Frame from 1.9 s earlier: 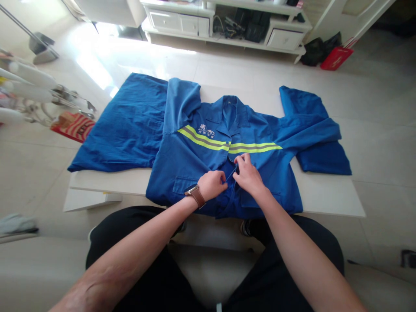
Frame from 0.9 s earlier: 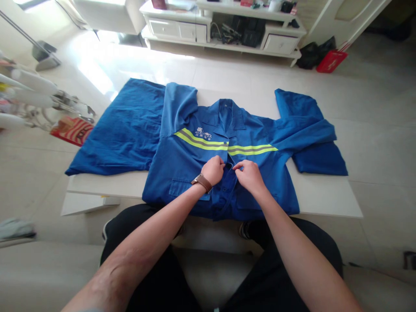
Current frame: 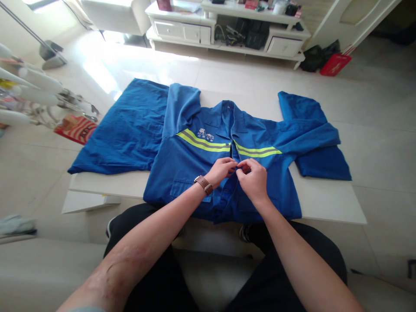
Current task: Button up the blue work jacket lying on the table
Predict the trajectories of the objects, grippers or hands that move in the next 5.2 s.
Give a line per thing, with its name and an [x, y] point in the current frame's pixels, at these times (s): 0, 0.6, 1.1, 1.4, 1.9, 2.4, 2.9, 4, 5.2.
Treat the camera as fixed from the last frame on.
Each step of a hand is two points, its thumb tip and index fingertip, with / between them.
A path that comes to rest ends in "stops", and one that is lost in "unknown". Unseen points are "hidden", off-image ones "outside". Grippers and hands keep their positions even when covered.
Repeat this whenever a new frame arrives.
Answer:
left hand: [238, 161]/[235, 165] [229, 166]/[233, 164] [225, 171]/[225, 168] [225, 168]/[228, 167] [225, 168]/[231, 167] [226, 169]/[230, 168] [231, 165]/[229, 166] [228, 165]/[226, 162] [231, 166]/[229, 160]

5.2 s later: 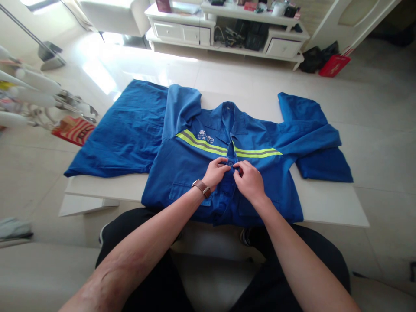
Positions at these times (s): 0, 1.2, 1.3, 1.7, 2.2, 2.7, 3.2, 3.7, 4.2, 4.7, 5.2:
left hand: [231, 168]/[229, 162] [232, 166]/[229, 163] [233, 166]/[230, 163] [228, 167]/[226, 163] [222, 156]/[223, 151] [227, 154]/[227, 151] [229, 151]/[230, 149] [223, 154]/[226, 152] [224, 151]/[227, 151] [224, 149]/[228, 149] [228, 145]/[230, 148]
right hand: [237, 170]/[232, 168] [237, 171]/[231, 168] [238, 171]/[232, 168] [241, 173]/[237, 170] [233, 162]/[229, 160] [229, 159]/[225, 155] [236, 156]/[232, 151] [241, 151]/[235, 151] [236, 153]/[230, 148] stops

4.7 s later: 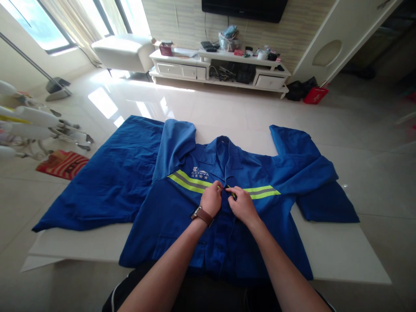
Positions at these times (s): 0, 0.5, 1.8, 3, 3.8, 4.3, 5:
left hand: [220, 190]/[224, 189] [223, 187]/[225, 190] [222, 189]/[225, 192] [226, 185]/[226, 188] [226, 184]/[222, 191] [227, 185]/[225, 191] [229, 187]/[227, 188]

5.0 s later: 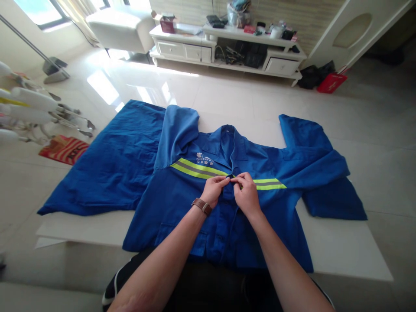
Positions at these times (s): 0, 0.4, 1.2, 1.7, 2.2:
blue work jacket with reflective stripes: [224, 186] [224, 187] [224, 190] [221, 212] [220, 215]
left hand: [233, 179]/[231, 180] [230, 179]/[231, 182] [226, 181]/[223, 178] [220, 229]/[220, 231] [211, 291]/[224, 262]
right hand: [237, 181]/[229, 182] [234, 182]/[229, 177] [233, 187]/[230, 185] [257, 244]/[252, 222] outside

